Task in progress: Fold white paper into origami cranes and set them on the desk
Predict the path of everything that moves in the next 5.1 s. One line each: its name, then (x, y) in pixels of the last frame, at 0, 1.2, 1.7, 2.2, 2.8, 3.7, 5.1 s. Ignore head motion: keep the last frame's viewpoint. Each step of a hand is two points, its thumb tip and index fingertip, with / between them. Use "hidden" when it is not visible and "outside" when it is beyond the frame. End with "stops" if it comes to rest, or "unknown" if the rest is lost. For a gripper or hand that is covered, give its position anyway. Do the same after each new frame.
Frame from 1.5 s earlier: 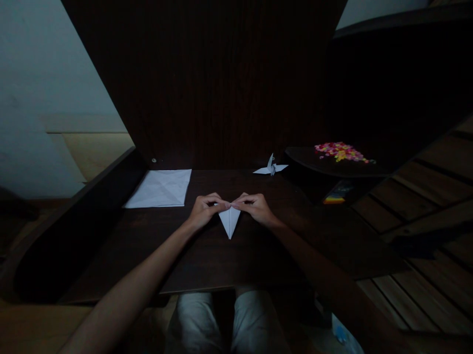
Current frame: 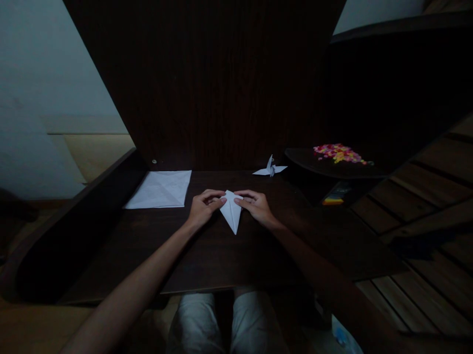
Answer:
left hand: (226, 201)/(224, 194) (226, 200)/(225, 196) (222, 205)/(223, 192) (219, 209)/(223, 205) (222, 219)/(220, 207) (221, 214)/(220, 209) (216, 207)/(222, 201)
right hand: (236, 202)/(234, 195) (243, 202)/(236, 198) (245, 196)/(241, 193) (241, 205)/(235, 203) (241, 215)/(234, 204) (240, 210)/(234, 203) (241, 205)/(234, 201)

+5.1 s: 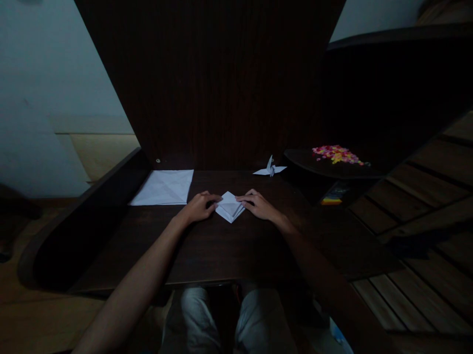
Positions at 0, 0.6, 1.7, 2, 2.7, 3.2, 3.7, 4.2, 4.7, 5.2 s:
left hand: (217, 205)/(223, 199) (218, 208)/(225, 190) (226, 206)/(227, 193) (221, 213)/(227, 194) (229, 210)/(227, 194) (228, 208)/(227, 191) (226, 208)/(227, 202) (232, 212)/(230, 202) stops

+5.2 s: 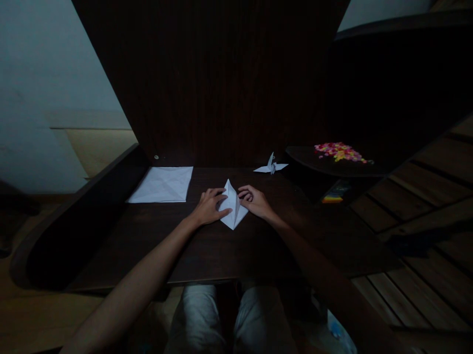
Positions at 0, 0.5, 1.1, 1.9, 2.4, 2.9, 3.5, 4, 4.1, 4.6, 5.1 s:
partly folded white origami paper: (232, 206) (234, 209) (237, 210) (237, 209) (231, 207) (231, 207) (232, 211) (234, 212) (234, 212) (230, 204) (224, 196)
left hand: (230, 211)/(230, 200) (231, 217)/(236, 208) (232, 219)/(240, 210) (234, 217)/(240, 211) (229, 210)/(229, 192) (234, 214)/(235, 197) (233, 222)/(237, 207) (234, 229)/(239, 214) (234, 230)/(239, 214) (223, 215)/(232, 207) (211, 205)/(226, 199)
right hand: (241, 202)/(238, 191) (238, 196)/(237, 196) (244, 197)/(240, 190) (246, 190)/(240, 188) (236, 204)/(230, 197) (236, 204)/(228, 195) (235, 203)/(228, 194) (238, 202)/(230, 194) (239, 202)/(231, 194) (242, 199)/(237, 192) (239, 203)/(232, 192)

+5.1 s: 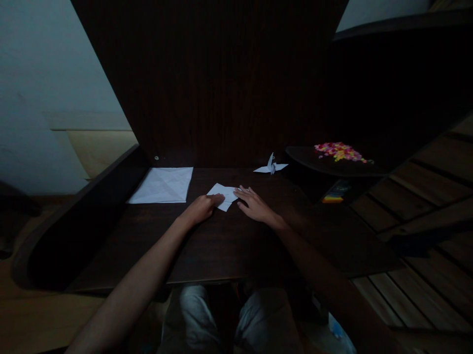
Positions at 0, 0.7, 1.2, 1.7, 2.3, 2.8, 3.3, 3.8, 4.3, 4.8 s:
left hand: (211, 206)/(226, 199) (219, 213)/(228, 194) (227, 217)/(229, 186) (221, 202)/(227, 192) (223, 193)/(221, 188) (223, 196)/(222, 186) (218, 204)/(223, 193) (218, 214)/(225, 201) (218, 213)/(223, 202) (218, 210)/(222, 203)
right hand: (239, 203)/(232, 192) (241, 196)/(237, 196) (244, 191)/(239, 192) (243, 192)/(237, 190) (238, 192)/(239, 184) (239, 195)/(238, 190) (242, 196)/(241, 191) (241, 200)/(234, 199) (243, 209)/(232, 197) (240, 213)/(231, 198)

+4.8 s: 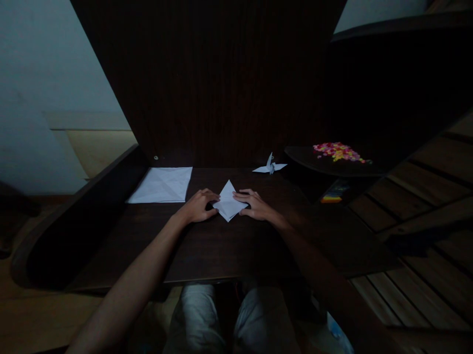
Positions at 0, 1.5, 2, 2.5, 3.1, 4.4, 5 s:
partly folded white origami paper: (229, 203) (235, 202) (236, 203) (237, 202) (238, 203) (238, 210) (233, 207)
left hand: (217, 210)/(221, 202) (223, 208)/(227, 201) (228, 207)/(227, 193) (228, 208)/(227, 191) (227, 208)/(227, 191) (225, 210)/(232, 210) (221, 208)/(226, 207)
right hand: (239, 213)/(230, 197) (239, 200)/(239, 194) (236, 207)/(237, 196) (237, 216)/(236, 194) (239, 217)/(235, 186) (236, 199)/(237, 198) (242, 193)/(235, 194)

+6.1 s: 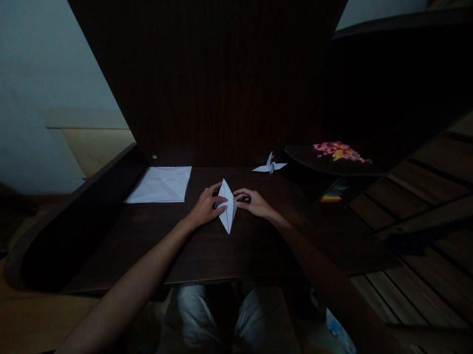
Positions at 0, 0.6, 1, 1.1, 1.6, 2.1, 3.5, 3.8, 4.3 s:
left hand: (226, 207)/(228, 203) (230, 212)/(228, 192) (231, 218)/(231, 193) (231, 218)/(231, 193) (231, 217)/(232, 201) (226, 205)/(224, 197) (222, 206)/(230, 203) (231, 214)/(230, 205) (222, 205)/(223, 194)
right hand: (236, 204)/(233, 196) (233, 208)/(227, 202) (234, 204)/(228, 193) (234, 204)/(229, 194) (234, 203)/(234, 190) (233, 204)/(231, 194) (234, 206)/(227, 197) (232, 207)/(226, 197) (234, 205)/(237, 207)

